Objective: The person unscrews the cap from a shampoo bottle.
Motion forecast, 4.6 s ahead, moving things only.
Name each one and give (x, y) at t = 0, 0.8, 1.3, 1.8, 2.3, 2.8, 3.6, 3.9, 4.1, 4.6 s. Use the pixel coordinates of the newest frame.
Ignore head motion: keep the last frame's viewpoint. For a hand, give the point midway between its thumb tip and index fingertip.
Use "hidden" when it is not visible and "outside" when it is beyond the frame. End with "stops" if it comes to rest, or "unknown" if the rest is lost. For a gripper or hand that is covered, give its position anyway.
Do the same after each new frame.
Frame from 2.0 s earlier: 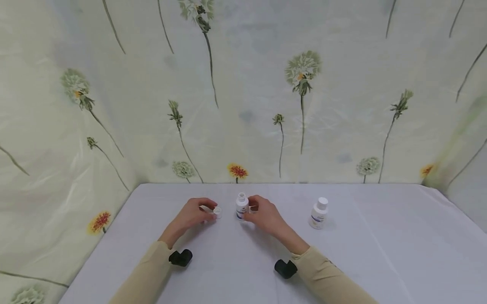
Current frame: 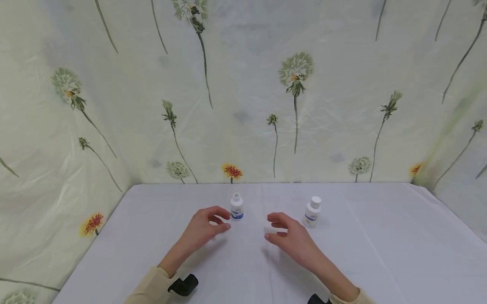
left hand: (240, 219) (254, 225) (263, 229) (272, 228) (277, 224) (284, 221) (293, 213) (296, 210) (298, 209) (304, 204)
right hand: (274, 223) (290, 230) (299, 232) (311, 231) (322, 228) (330, 224) (330, 220) (330, 218) (327, 217) (324, 214)

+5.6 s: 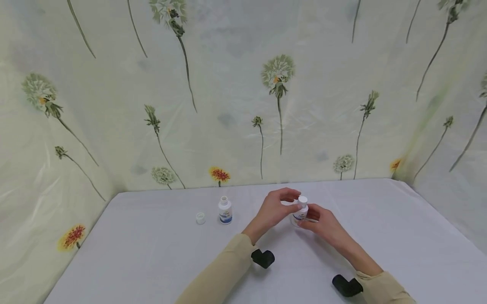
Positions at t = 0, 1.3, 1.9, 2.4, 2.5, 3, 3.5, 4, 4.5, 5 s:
small white shampoo bottle: (300, 215) (293, 217) (290, 217) (285, 220) (284, 221) (278, 226) (271, 228) (267, 231) (263, 239) (262, 246)
white screw cap: (303, 201) (294, 204) (291, 204) (286, 207) (285, 207) (279, 212) (270, 214) (266, 216) (262, 224) (260, 230)
left hand: (309, 198) (303, 200) (301, 201) (296, 206) (295, 207) (288, 210) (280, 212) (277, 215) (273, 222) (272, 227)
right hand: (305, 211) (296, 214) (293, 217) (288, 221) (287, 222) (281, 226) (274, 227) (270, 230) (266, 237) (264, 245)

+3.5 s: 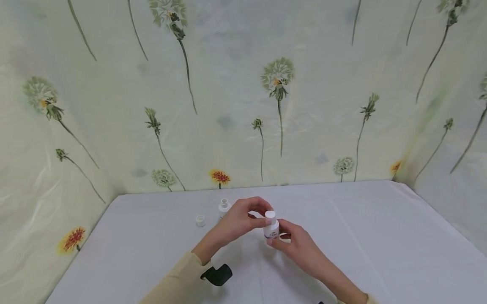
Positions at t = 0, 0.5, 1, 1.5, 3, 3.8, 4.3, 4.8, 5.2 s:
small white shampoo bottle: (271, 230) (267, 233) (264, 241) (263, 248) stops
white screw cap: (270, 216) (266, 218) (262, 226) (261, 232) (257, 232) (255, 230) (251, 232) stops
left hand: (281, 215) (277, 217) (273, 224) (272, 229) (271, 229) (269, 227) (267, 230) stops
right hand: (274, 229) (270, 233) (266, 240) (265, 248) (265, 243) stops

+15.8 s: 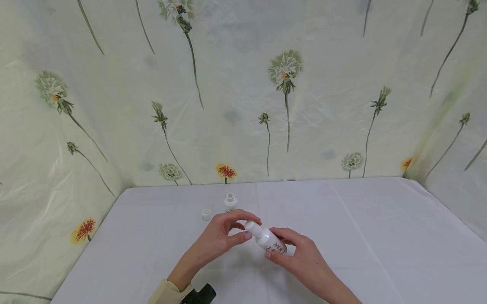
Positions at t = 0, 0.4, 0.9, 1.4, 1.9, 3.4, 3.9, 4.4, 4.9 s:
small white shampoo bottle: (269, 241) (270, 240) (272, 238) (274, 235) (276, 233) (286, 223) (293, 217) (296, 211) (302, 206)
white screw cap: (251, 226) (249, 225) (247, 223) (249, 223) (249, 226) (258, 226) (264, 222) (268, 218) (274, 213)
left hand: (265, 225) (261, 222) (259, 219) (262, 221) (261, 224) (269, 225) (276, 222) (279, 219) (285, 214)
right hand: (274, 239) (275, 239) (277, 236) (278, 232) (279, 234) (289, 222) (296, 216) (300, 210) (307, 206)

